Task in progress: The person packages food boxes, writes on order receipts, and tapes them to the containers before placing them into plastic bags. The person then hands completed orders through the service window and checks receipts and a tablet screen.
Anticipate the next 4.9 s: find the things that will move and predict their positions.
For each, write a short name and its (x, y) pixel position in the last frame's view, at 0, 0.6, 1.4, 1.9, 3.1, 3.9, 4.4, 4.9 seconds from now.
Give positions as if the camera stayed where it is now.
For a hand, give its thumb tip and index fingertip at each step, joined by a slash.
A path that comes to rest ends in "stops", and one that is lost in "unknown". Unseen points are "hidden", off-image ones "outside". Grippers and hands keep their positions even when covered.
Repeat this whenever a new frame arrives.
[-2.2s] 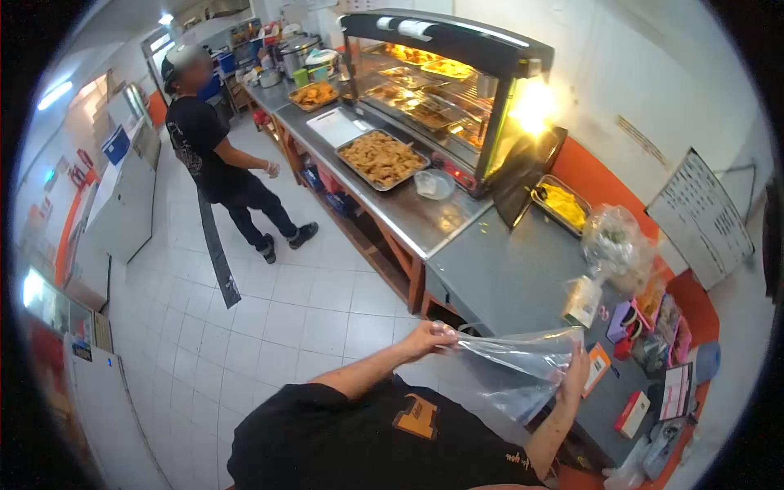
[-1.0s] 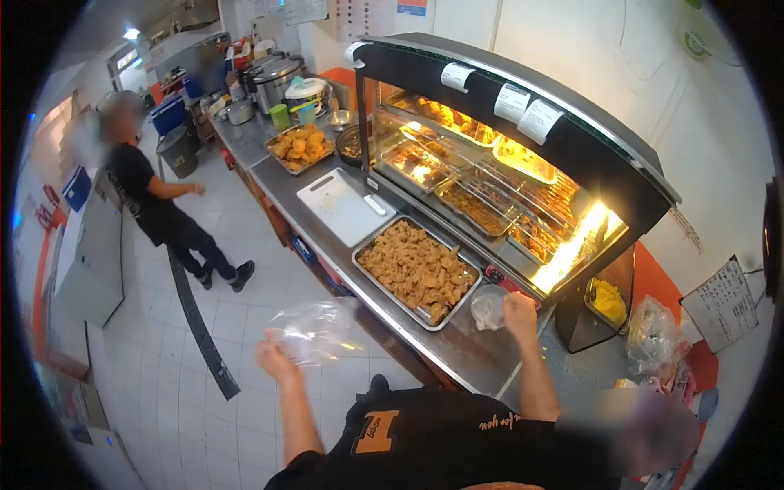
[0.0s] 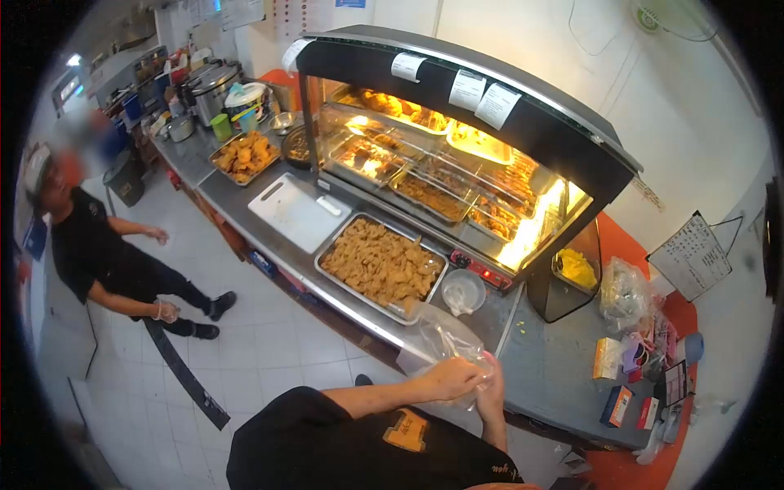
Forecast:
clear plastic bag: (446, 349) (523, 469) (523, 433) (492, 388) (526, 407) (533, 462) (539, 443) (576, 404)
left hand: (488, 376)/(472, 376) (526, 485)/(507, 479) (497, 423)/(478, 427) (447, 284)/(441, 238) (525, 359)/(521, 352) (524, 458)/(525, 460) (532, 412)/(531, 409) (562, 382)/(560, 378)
right hand: (468, 379)/(485, 355) (533, 453)/(531, 456) (535, 441)/(566, 419) (539, 390)/(540, 383) (569, 435)/(573, 426) (546, 474)/(544, 471) (551, 479)/(549, 468) (602, 416)/(603, 411)

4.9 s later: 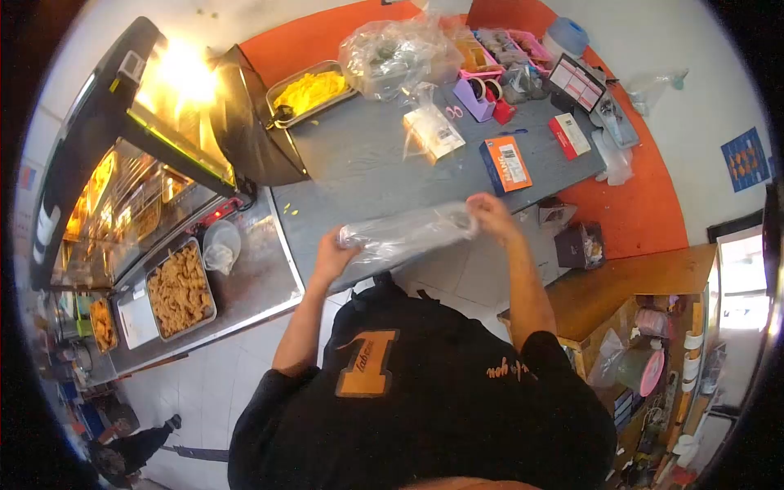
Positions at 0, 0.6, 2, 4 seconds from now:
clear plastic bag: (407, 235) (387, 206) (392, 187) (559, 122)
orange and blue food box: (506, 164) (506, 155) (389, 200) (562, 121)
left hand: (351, 237)/(351, 231) (351, 214)/(341, 217) (344, 203)/(336, 205) (567, 86)/(560, 76)
right hand: (469, 214)/(469, 203) (490, 168)/(518, 147) (449, 158)/(454, 150) (565, 126)/(545, 116)

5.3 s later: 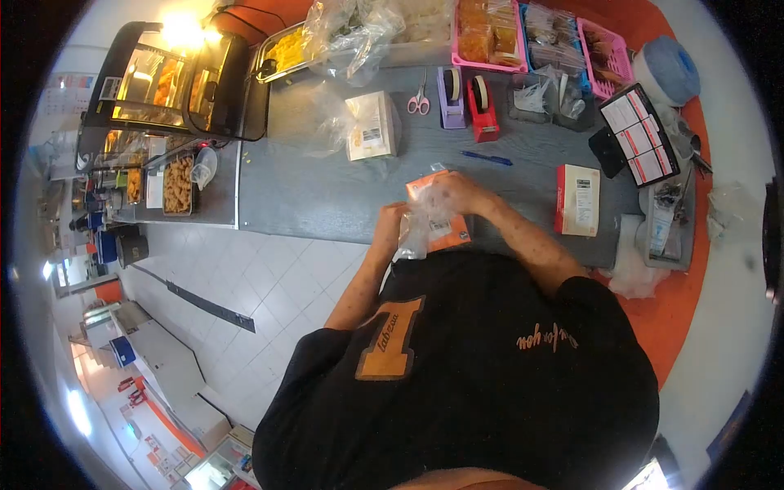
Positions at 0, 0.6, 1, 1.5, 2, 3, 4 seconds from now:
clear plastic bag: (428, 220) (416, 196) (414, 197) (404, 198) (420, 211) (424, 211) (471, 203)
orange and blue food box: (439, 212) (437, 213) (436, 213) (432, 210) (425, 208) (435, 217) (468, 210)
left hand: (414, 216)/(415, 209) (423, 207)/(424, 210) (422, 208)/(424, 211) (417, 205)/(418, 212) (405, 211)/(408, 196) (424, 242)/(415, 234) (474, 207)/(462, 194)
right hand: (432, 202)/(430, 197) (432, 202)/(433, 202) (430, 201)/(432, 201) (424, 211)/(430, 210) (421, 188)/(425, 179) (443, 238)/(447, 228) (630, 175)/(648, 176)

